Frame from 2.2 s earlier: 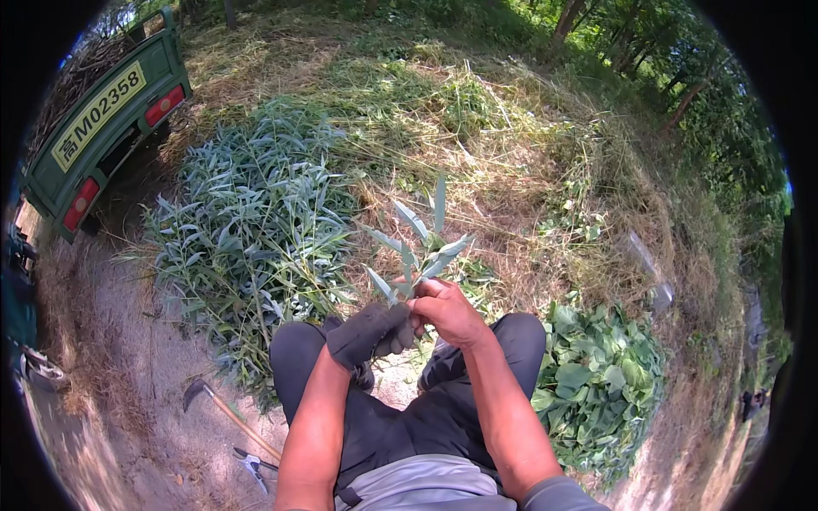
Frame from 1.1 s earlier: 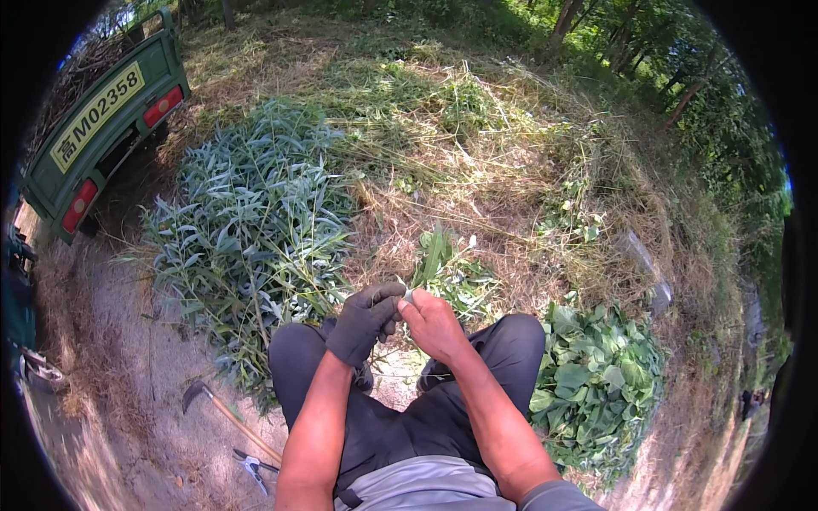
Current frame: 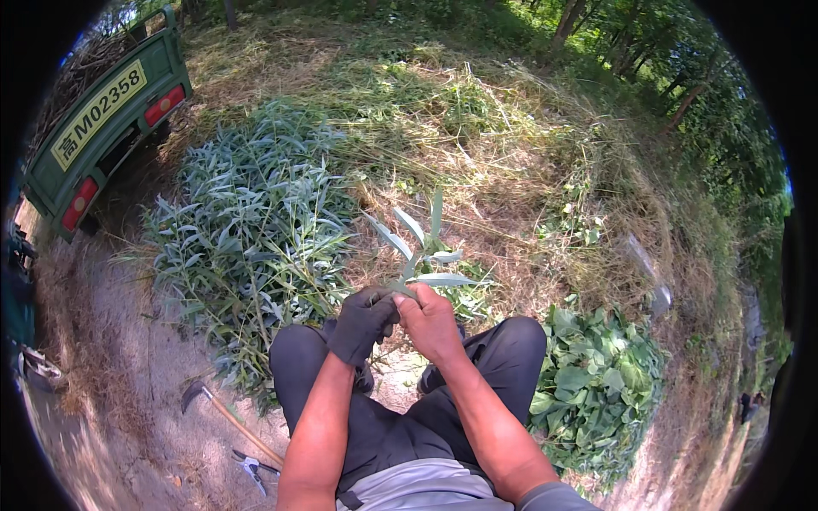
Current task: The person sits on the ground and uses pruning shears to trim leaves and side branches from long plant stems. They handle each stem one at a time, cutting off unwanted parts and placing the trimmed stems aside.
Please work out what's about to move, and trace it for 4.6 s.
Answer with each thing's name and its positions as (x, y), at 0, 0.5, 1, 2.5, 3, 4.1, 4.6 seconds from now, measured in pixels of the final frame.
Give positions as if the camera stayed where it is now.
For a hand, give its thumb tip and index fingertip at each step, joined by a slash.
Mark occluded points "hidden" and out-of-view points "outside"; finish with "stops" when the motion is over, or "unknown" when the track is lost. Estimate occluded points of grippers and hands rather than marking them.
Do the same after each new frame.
long branching green plant stem: (401, 286) (399, 295) (411, 288) (413, 288) (404, 300) (408, 304) (416, 289)
left hand: (394, 296)/(397, 298) (393, 296)/(397, 295) (399, 294)/(400, 296) (403, 301)/(404, 304) (400, 300)/(401, 308) (405, 307)/(402, 318) (400, 303)/(399, 309)
right hand: (396, 298)/(396, 298) (394, 302)/(394, 310) (420, 285)/(418, 278) (421, 288)/(423, 283) (413, 302)/(414, 309) (412, 308)/(417, 307) (458, 276)/(461, 256)

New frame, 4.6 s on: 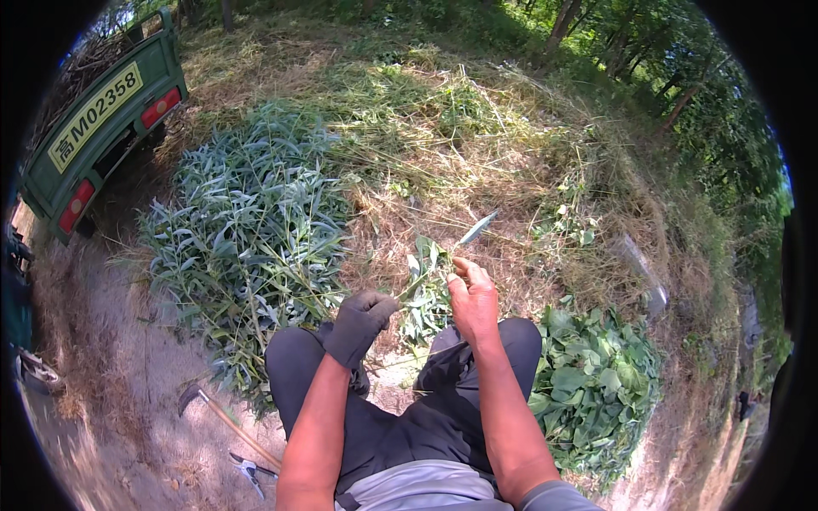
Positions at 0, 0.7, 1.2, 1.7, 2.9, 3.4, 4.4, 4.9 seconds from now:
long branching green plant stem: (409, 291) (403, 293) (408, 302) (410, 305) (368, 291) (293, 257) (349, 303) (429, 258)
left hand: (394, 305)/(392, 311) (389, 301)/(389, 304) (395, 309)/(393, 312) (399, 312)/(397, 316) (355, 282)/(360, 285) (280, 250)/(289, 248) (232, 319)/(239, 327) (275, 441)/(277, 440)
right hand: (451, 278)/(454, 258) (426, 295)/(430, 292) (425, 303)/(429, 303) (445, 285)/(443, 293) (468, 271)/(474, 252) (412, 344)/(421, 318) (398, 347)/(405, 354) (434, 303)/(435, 307)

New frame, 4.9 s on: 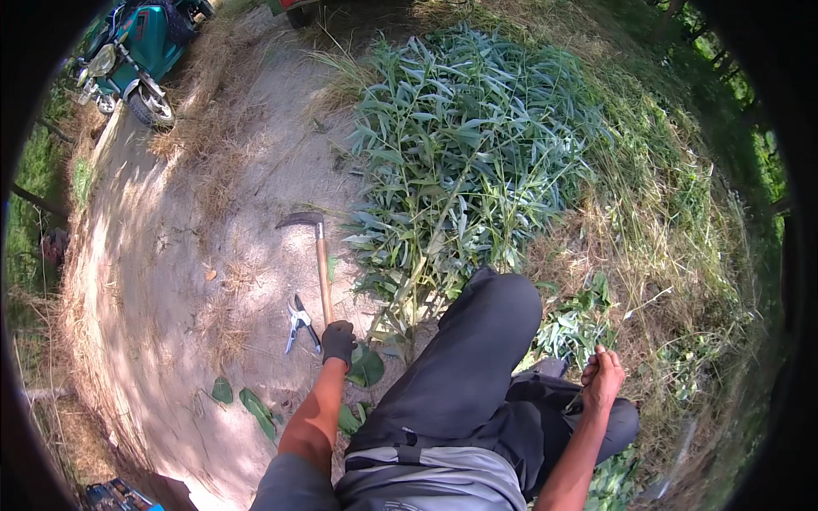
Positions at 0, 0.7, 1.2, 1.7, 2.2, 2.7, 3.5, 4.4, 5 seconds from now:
long branching green plant stem: (629, 313) (682, 345) (693, 381) (686, 375) (677, 369) (676, 362) (621, 296) (609, 274) (633, 264)
pruning shears: (300, 319) (300, 319) (300, 319) (296, 323) (312, 341) (294, 337) (669, 339) (640, 392) (686, 368)
left hand: (349, 325)/(350, 325) (327, 348)/(326, 350) (330, 340)/(329, 349) (332, 334)/(328, 343) (339, 344)/(339, 346) (293, 323)/(292, 323) (586, 376)/(590, 355) (601, 325)/(590, 335) (624, 277)/(617, 284)
right hand: (601, 348)/(598, 351) (666, 374)/(660, 372) (667, 408)/(662, 408) (665, 402)/(659, 401) (659, 401)/(654, 398) (659, 394)/(653, 391) (607, 365)/(600, 336) (576, 394)/(571, 374) (628, 375)/(621, 356)

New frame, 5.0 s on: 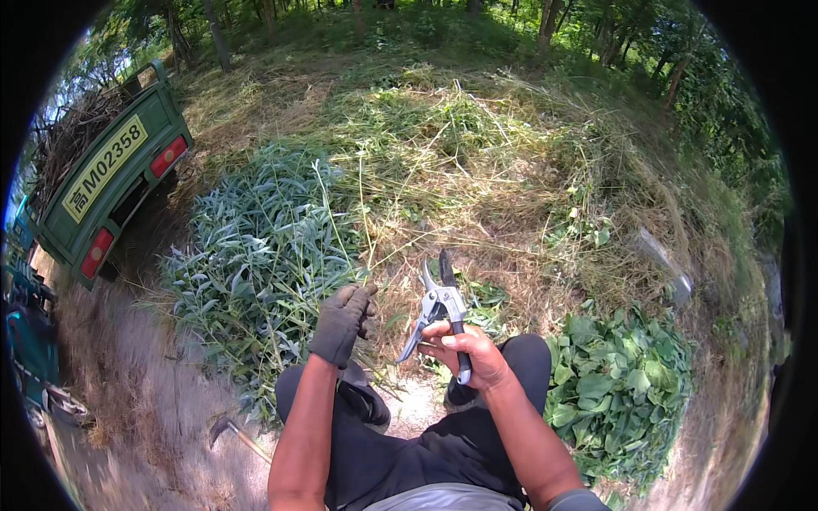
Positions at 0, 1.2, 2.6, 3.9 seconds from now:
long branching green plant stem: (367, 271) (394, 252) (382, 256) (376, 267)
pruning shears: (444, 301) (434, 242) (458, 252) (449, 254)
left hand: (367, 288)/(374, 295) (400, 277)/(406, 284) (361, 283)/(360, 282) (361, 283)/(361, 290)
right hand: (446, 339)/(428, 333) (419, 281)/(407, 267) (449, 283)/(452, 282) (441, 284)/(442, 281)

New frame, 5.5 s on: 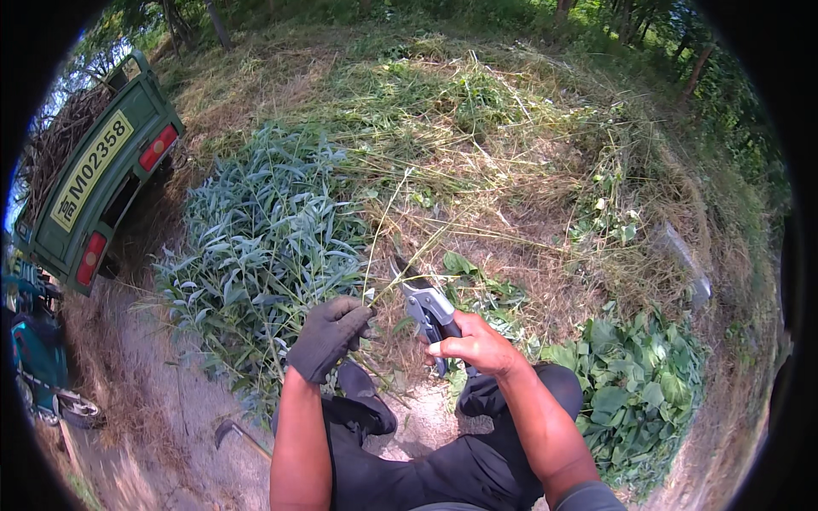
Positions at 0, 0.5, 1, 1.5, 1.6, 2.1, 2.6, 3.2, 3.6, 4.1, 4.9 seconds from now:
long branching green plant stem: (381, 291) (365, 276) (377, 282) (392, 283) (391, 284) (403, 273) (387, 255) (394, 263) (397, 262) (394, 264) (413, 269)
pruning shears: (428, 305) (440, 300) (432, 301) (436, 297) (437, 297) (454, 285) (436, 298) (436, 291) (441, 291) (438, 296) (452, 281)
left hand: (368, 310)/(368, 320) (355, 302)/(357, 310) (360, 309)/(357, 311) (367, 313)/(363, 310) (364, 314)/(360, 310) (359, 317)/(356, 318) (352, 309)/(348, 312) (360, 315)/(355, 316) (359, 313)/(355, 312) (356, 314)/(351, 313) (364, 323)/(359, 320)
right hand: (433, 349)/(426, 336) (438, 340)/(432, 325) (433, 340)/(429, 301) (434, 336)/(441, 325) (437, 334)/(447, 327) (448, 319)/(459, 310) (437, 337)/(429, 325) (437, 327)/(447, 284) (441, 324)/(448, 307) (438, 333)/(438, 311) (445, 314)/(456, 306)

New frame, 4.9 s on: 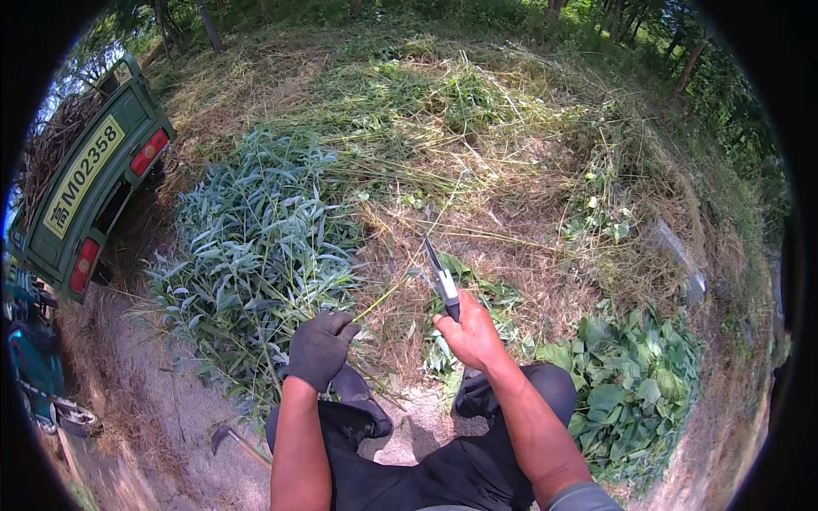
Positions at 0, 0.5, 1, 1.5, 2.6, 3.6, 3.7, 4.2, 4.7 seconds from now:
long branching green plant stem: (405, 272) (405, 275) (409, 282) (418, 281) (368, 301) (354, 289) (359, 291) (378, 304) (386, 304)
pruning shears: (445, 284) (451, 281) (454, 280) (453, 278) (414, 310) (411, 323) (408, 326) (413, 326) (425, 316)
left hand: (357, 327)/(351, 324) (354, 327)/(350, 325) (362, 337)/(362, 334) (372, 342)/(367, 340) (359, 323)/(355, 324) (347, 308)/(354, 313) (351, 310)/(359, 314) (374, 321)/(374, 322) (375, 320)/(374, 319)
right hand: (438, 317)/(449, 309) (441, 317)/(448, 311) (441, 314)/(447, 312) (445, 307)/(454, 304) (419, 348)/(418, 324) (416, 358)/(417, 344) (413, 361)/(413, 344) (420, 361)/(425, 348) (426, 350)/(438, 333)

